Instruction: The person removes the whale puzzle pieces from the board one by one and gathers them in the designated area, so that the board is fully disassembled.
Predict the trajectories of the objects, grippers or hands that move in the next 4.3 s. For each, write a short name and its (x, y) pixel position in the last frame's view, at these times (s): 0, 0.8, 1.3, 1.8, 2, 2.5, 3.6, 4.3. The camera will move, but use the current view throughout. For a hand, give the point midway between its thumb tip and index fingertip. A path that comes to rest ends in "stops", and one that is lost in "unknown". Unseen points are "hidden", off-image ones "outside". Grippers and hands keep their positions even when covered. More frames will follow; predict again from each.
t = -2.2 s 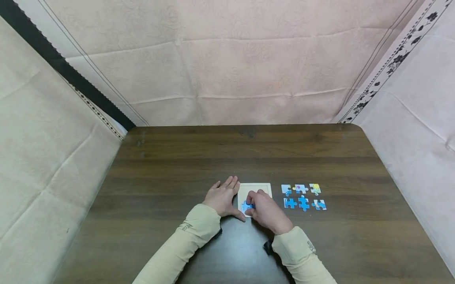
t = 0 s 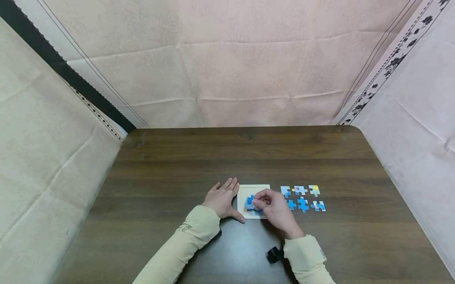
blue whale-head corner puzzle piece: (251, 203) (290, 219) (291, 221) (291, 222) (291, 222) (290, 222) hidden (293, 220)
right hand: (252, 200) (290, 217) (294, 221) (293, 220) (293, 220) (293, 220) (259, 207) (255, 212)

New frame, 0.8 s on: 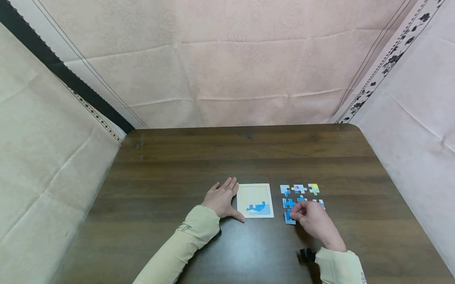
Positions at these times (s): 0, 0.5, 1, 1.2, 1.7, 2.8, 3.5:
right hand: (290, 216) (293, 219) (292, 219) (292, 219) (293, 219) (259, 206) (255, 211)

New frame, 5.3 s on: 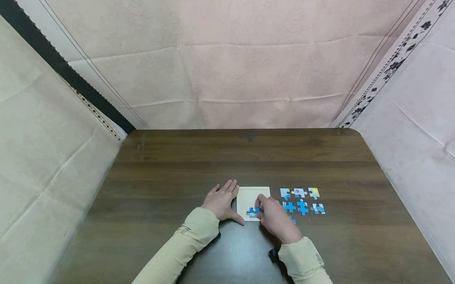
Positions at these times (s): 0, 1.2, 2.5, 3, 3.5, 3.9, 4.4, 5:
blue and white whale-belly edge puzzle piece: (254, 211) (280, 208) (307, 224) stops
right hand: (255, 213) (284, 207) (315, 222) stops

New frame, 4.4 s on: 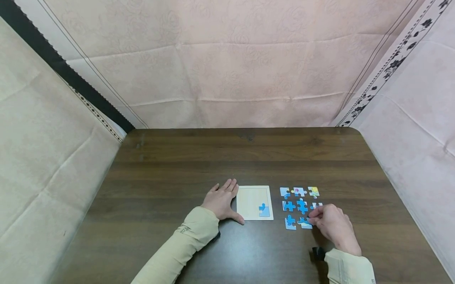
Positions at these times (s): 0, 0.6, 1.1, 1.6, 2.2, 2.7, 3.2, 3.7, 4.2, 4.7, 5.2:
blue whale-tail corner puzzle piece: (264, 211) (264, 211) (264, 211) (264, 211) (263, 209) (263, 210) (263, 209) (263, 209) (264, 210) (273, 211) (330, 223)
right hand: (309, 221) (311, 222) (283, 208) (260, 212) (261, 213) (262, 213) (262, 213) (262, 213) (264, 211) (275, 211) (326, 219)

